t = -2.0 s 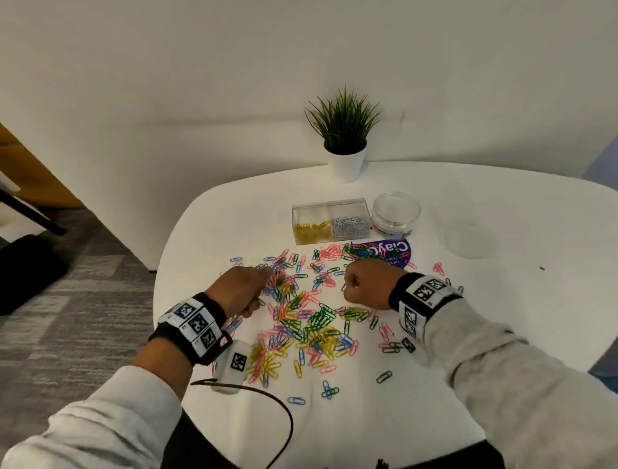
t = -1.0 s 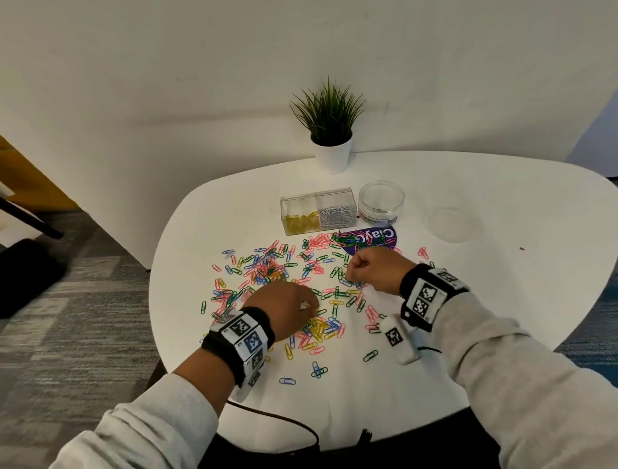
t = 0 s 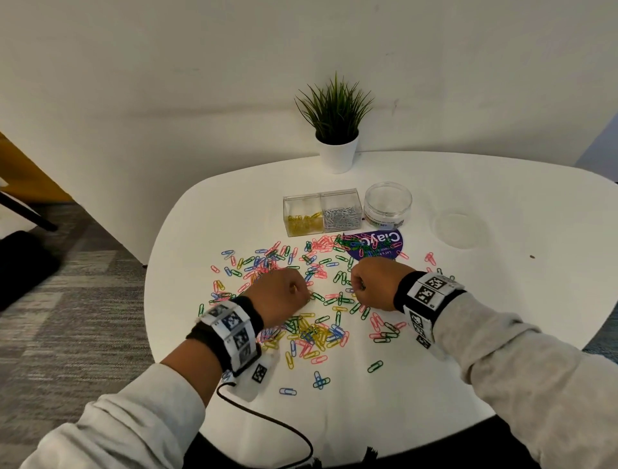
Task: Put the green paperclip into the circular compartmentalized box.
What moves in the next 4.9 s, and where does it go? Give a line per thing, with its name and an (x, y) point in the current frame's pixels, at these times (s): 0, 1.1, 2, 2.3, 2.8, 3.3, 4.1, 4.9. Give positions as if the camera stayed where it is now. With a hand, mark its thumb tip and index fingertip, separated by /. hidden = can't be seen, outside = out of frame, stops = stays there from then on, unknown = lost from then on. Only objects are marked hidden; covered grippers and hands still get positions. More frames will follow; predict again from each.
left hand: (305, 288)/(302, 297) (274, 204)/(286, 205) (266, 271)/(272, 269) (265, 272)/(267, 275) (265, 274)/(266, 276) (265, 268)/(275, 257) (266, 274)/(265, 281) (257, 234)/(266, 231)
right hand: (356, 291)/(356, 292) (303, 202)/(304, 201) (291, 278)/(290, 282) (300, 277)/(287, 274) (293, 281)/(294, 283) (295, 267)/(296, 261) (292, 277)/(293, 278) (367, 274)/(357, 264)

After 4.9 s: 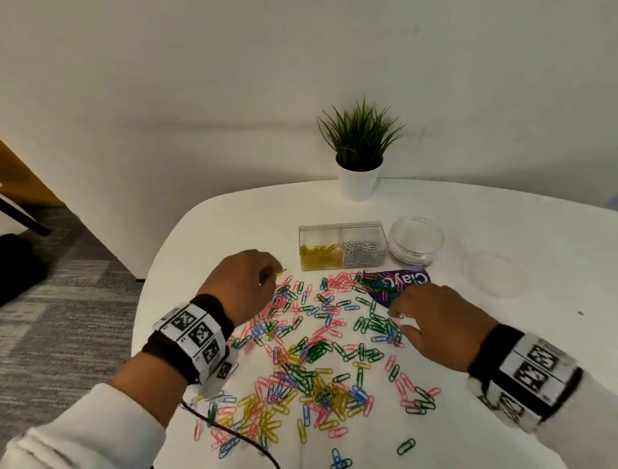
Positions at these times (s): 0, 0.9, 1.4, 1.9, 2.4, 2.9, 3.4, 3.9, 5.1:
left hand: (271, 272)/(281, 267) (317, 380)/(322, 369) (322, 371)/(321, 374) (263, 370)/(286, 369) (294, 431)/(299, 415) (303, 425)/(305, 428) (273, 404)/(294, 397) (312, 424)/(314, 427) (280, 307)/(265, 330)
right hand: (397, 327)/(384, 312) (388, 382)/(364, 366) (394, 379)/(380, 369) (369, 381)/(360, 391) (340, 396)/(347, 393) (409, 376)/(395, 362) (365, 413)/(351, 411) (361, 412)/(355, 407) (365, 285)/(354, 284)

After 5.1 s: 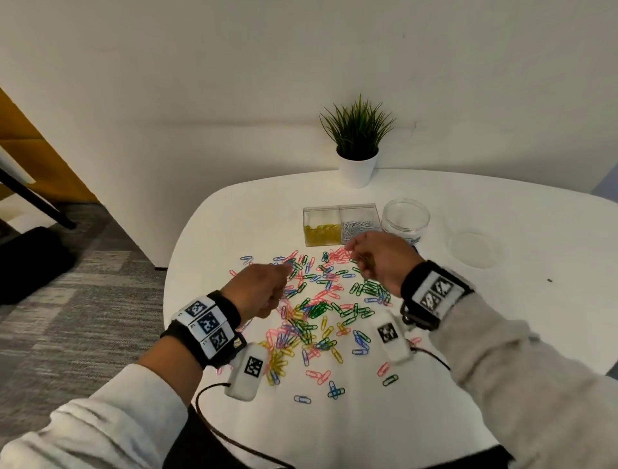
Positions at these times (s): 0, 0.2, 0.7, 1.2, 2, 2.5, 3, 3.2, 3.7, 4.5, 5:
left hand: (287, 267)/(274, 282) (271, 229)/(283, 232) (317, 204)/(319, 201) (309, 310)/(312, 320) (325, 324)/(332, 315) (326, 329)/(330, 319) (208, 324)/(214, 322) (237, 329)/(224, 337) (258, 363)/(270, 350) (269, 378)/(266, 377) (257, 363)/(259, 364)
right hand: (357, 250)/(348, 249) (329, 204)/(327, 204) (359, 264)/(347, 268) (340, 325)/(340, 322) (343, 329)/(345, 329) (351, 335)/(355, 334) (331, 330)/(329, 333) (299, 350)/(320, 344) (344, 310)/(334, 321) (342, 336)/(341, 333) (329, 340)/(330, 337)

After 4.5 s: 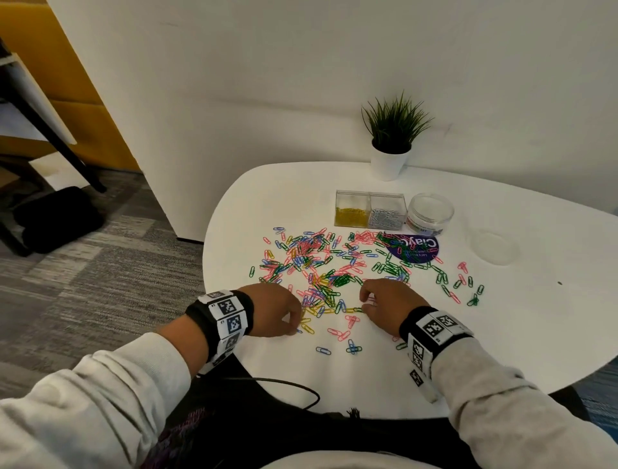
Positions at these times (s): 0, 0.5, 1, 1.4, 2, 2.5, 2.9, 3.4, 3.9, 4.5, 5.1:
left hand: (296, 328)/(293, 327) (287, 314)/(289, 315) (281, 300)/(273, 303) (305, 294)/(291, 305) (298, 315)/(299, 319) (295, 271)/(290, 276) (314, 212)/(311, 215) (350, 199)/(363, 191) (341, 235)/(348, 239) (322, 266)/(324, 262) (313, 265)/(318, 265)
right hand: (363, 304)/(362, 301) (351, 305)/(351, 304) (373, 278)/(373, 283) (351, 273)/(348, 281) (336, 301)/(336, 303) (369, 209)/(371, 211) (370, 195)/(356, 193) (449, 288)/(444, 281) (412, 273)/(399, 268) (352, 247)/(352, 246) (333, 271)/(329, 267)

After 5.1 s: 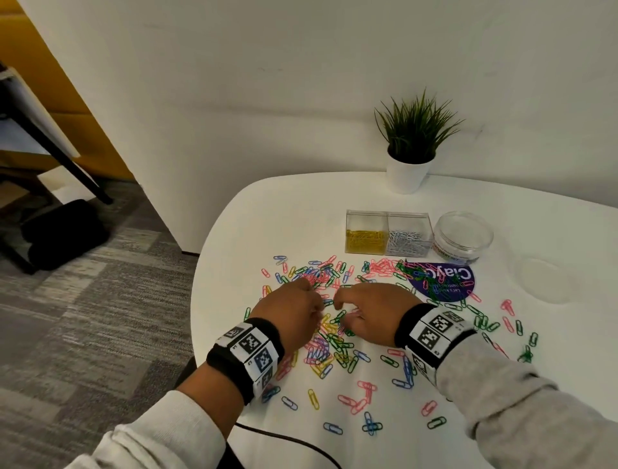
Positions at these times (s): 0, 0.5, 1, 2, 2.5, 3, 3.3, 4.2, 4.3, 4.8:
left hand: (320, 309)/(325, 307) (318, 310)/(321, 310) (315, 308)/(316, 309) (316, 323)/(336, 330) (307, 330)/(318, 343) (314, 342)/(319, 343) (318, 349)/(320, 349) (314, 351)/(309, 355) (315, 328)/(306, 334) (349, 226)/(353, 224)
right hand: (343, 317)/(339, 310) (335, 314)/(330, 319) (339, 313)/(330, 318) (355, 299)/(359, 300) (360, 329)/(359, 331) (353, 326)/(349, 325) (355, 326)/(356, 324) (360, 333)/(365, 326) (364, 335)/(369, 327) (368, 315)/(374, 311)

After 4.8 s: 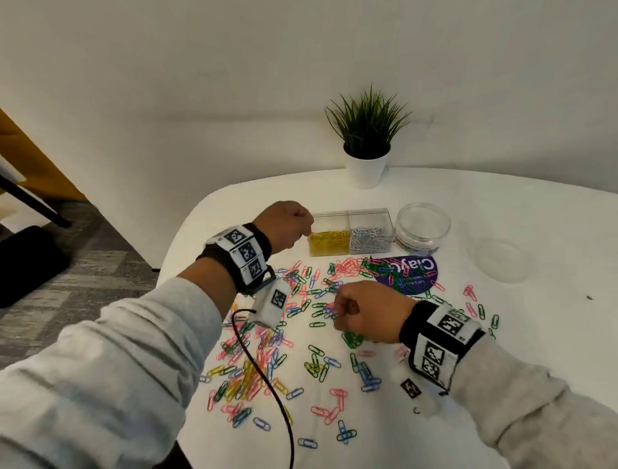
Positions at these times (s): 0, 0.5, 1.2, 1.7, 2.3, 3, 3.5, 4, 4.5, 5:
yellow paperclip: hidden hidden hidden (252, 286) hidden hidden (306, 220) hidden hidden hidden
left hand: (307, 231)/(311, 229) (287, 243)/(310, 237) (247, 320)/(258, 312) (247, 305)/(253, 290) (250, 282)/(252, 283) (246, 277)/(242, 279) (297, 215)/(297, 218) (252, 292)/(262, 293) (226, 303)/(230, 294) (230, 300)/(233, 302)
right hand: (333, 321)/(339, 315) (337, 221)/(322, 222) (338, 221)/(314, 210) (299, 273)/(303, 275) (319, 233)/(311, 225) (269, 289)/(265, 294) (272, 289)/(271, 281) (320, 285)/(313, 288) (262, 304)/(254, 303) (272, 307)/(266, 304)

